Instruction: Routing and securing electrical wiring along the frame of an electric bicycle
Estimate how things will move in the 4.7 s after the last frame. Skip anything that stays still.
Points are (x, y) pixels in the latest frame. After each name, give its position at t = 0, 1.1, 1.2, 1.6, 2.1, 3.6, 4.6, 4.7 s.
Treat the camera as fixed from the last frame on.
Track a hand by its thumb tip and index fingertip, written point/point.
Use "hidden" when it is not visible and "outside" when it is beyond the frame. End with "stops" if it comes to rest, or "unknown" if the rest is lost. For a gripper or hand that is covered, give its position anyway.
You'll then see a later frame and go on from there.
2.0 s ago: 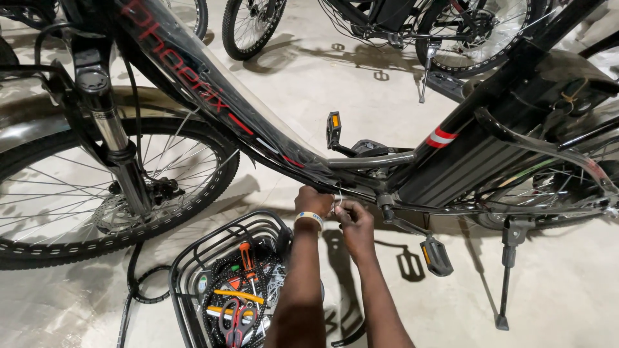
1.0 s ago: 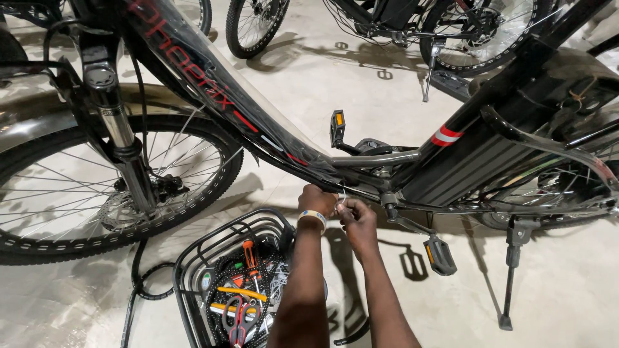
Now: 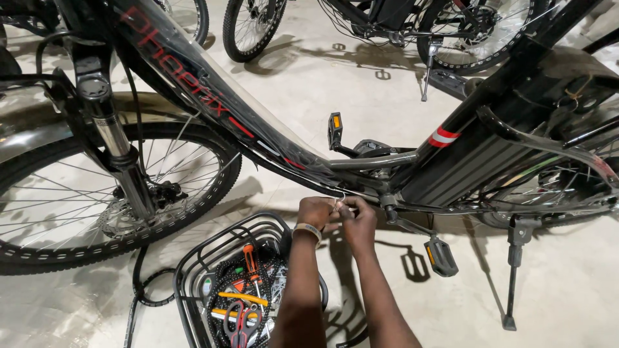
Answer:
white zip tie: (341, 197) (328, 198) (327, 197) (336, 195) hidden (319, 202) stops
left hand: (334, 208)/(335, 208) (326, 202)/(320, 197) (325, 198)/(319, 194) (327, 200)/(328, 202) (335, 198)/(334, 194) (256, 162)/(252, 160) (175, 124)/(185, 121) (180, 136)/(192, 135)
right hand: (340, 207)/(339, 203) (338, 204)/(340, 203) (335, 205)/(334, 202) (335, 210)/(333, 205) (337, 220)/(332, 219) (290, 179)/(291, 179) (193, 126)/(194, 120) (187, 124)/(188, 120)

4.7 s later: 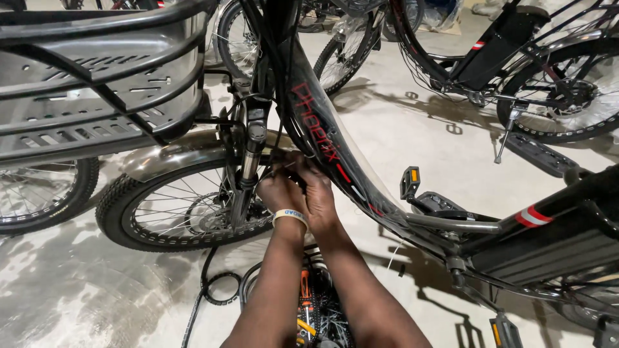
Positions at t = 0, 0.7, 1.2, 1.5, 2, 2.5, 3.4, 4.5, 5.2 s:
bicycle front wheel and fork: (206, 201) (206, 201) (206, 201) (206, 201) (206, 201) (206, 201) (224, 200) (255, 191) (256, 186)
left hand: (278, 168)/(286, 167) (283, 173)/(295, 167) (306, 155)/(305, 146) (302, 155)/(307, 152) (298, 144)/(306, 154) (237, 142)/(234, 168) (277, 128)/(247, 139) (262, 128)/(257, 112) (285, 154)/(238, 109)
right hand: (292, 163)/(293, 158) (321, 177)/(324, 173) (351, 206)/(359, 200) (352, 206)/(360, 200) (371, 160)/(378, 154) (338, 187)/(354, 192) (345, 186)/(362, 195) (352, 184)/(366, 186) (352, 186)/(369, 187)

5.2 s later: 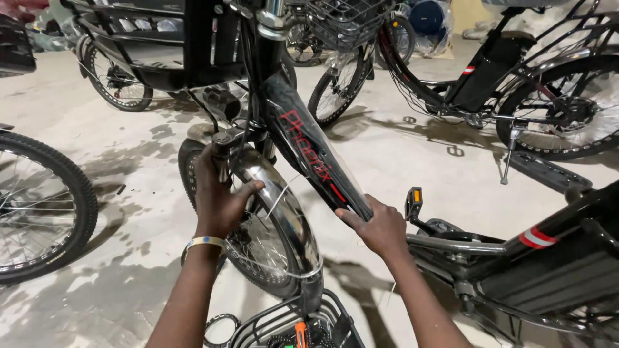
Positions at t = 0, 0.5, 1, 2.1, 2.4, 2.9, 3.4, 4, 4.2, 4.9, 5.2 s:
black wire basket of tools: (295, 327) (295, 327) (295, 327) (295, 327) (295, 327) outside outside outside outside stops
bicycle front wheel and fork: (247, 217) (221, 226) (209, 239) (274, 240) stops
black pedal with crank: outside outside outside (475, 342) outside stops
left hand: (269, 183)/(221, 142) (275, 180)/(218, 166) (249, 204)/(216, 181) (460, 301)/(451, 295) (451, 290)/(438, 281) outside/(389, 337) outside outside/(400, 342) (437, 324)/(416, 300) (463, 302)/(447, 298) (471, 302)/(457, 299)
right hand: (341, 212)/(360, 212) (337, 211)/(362, 215) (341, 222)/(366, 222) (466, 329)/(472, 337) outside/(466, 347) (503, 324)/(497, 319) (439, 338)/(438, 334) outside outside outside (463, 333)/(464, 337)

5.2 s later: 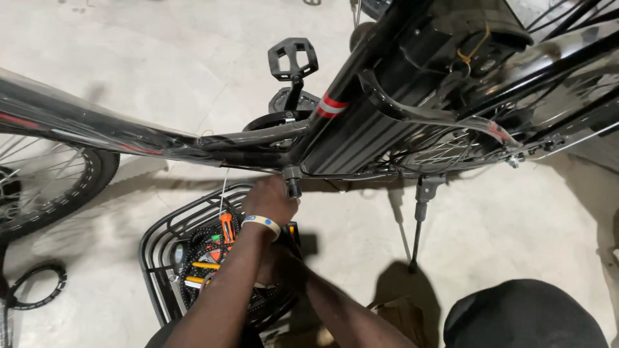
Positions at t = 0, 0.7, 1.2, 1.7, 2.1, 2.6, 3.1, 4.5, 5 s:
white zip tie: hidden (307, 197) (357, 229) (387, 203) (390, 195) hidden hidden (400, 208) (411, 204)
left hand: (291, 202)/(284, 199) (333, 215)/(330, 218) (315, 196)/(299, 195) (335, 194)/(338, 186) (329, 194)/(335, 200) (329, 189)/(326, 183) (316, 189)/(341, 176) (361, 201)/(363, 198) (362, 200)/(360, 192)
right hand: (302, 224)/(302, 226) (337, 223)/(343, 232) (375, 244)/(370, 237) (378, 224)/(375, 215) (386, 201)/(380, 197) (363, 185)/(354, 177) (373, 177)/(365, 168) (396, 223)/(376, 222) (393, 197)/(397, 205)

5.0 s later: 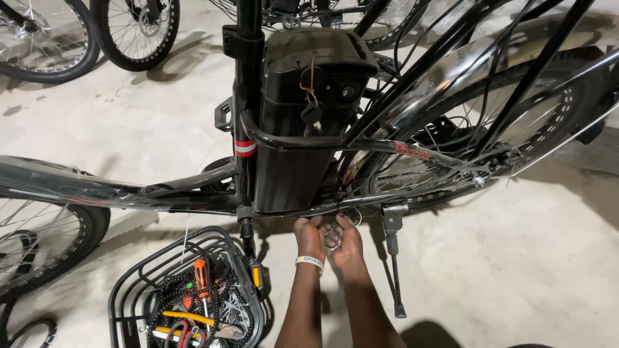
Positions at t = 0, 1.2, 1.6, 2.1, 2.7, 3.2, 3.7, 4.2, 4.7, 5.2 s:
white zip tie: (356, 218) (346, 233) (349, 235) (356, 228) hidden hidden hidden hidden hidden hidden
left hand: (318, 220)/(316, 212) (322, 220)/(316, 204) (319, 218)/(307, 204) (321, 218)/(313, 206) (312, 219)/(308, 210) (309, 218)/(304, 207) (307, 217)/(303, 210) (314, 214)/(309, 207) (316, 218)/(309, 209) (317, 217)/(314, 207)
right hand: (338, 213)/(342, 221) (348, 241)/(337, 240) (346, 242)/(338, 238) (347, 241)/(341, 235) (324, 233)/(320, 224) (320, 222)/(317, 218) (317, 216)/(321, 217) (321, 223)/(318, 220) (318, 218)/(323, 215) (316, 206)/(322, 198)

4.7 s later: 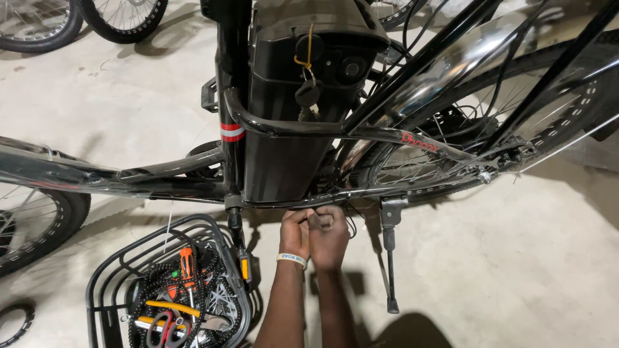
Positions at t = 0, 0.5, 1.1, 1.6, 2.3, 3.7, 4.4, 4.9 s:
left hand: (311, 213)/(304, 204) (312, 213)/(309, 201) (284, 211)/(284, 208) (292, 212)/(298, 209) (301, 212)/(303, 215) (307, 214)/(309, 211) stops
right hand: (312, 215)/(318, 212) (311, 202)/(316, 194) (312, 207)/(310, 203) (304, 215)/(303, 210) (304, 223)/(300, 218) (308, 232)/(316, 227) (304, 232)/(309, 227) (304, 229)/(309, 224)

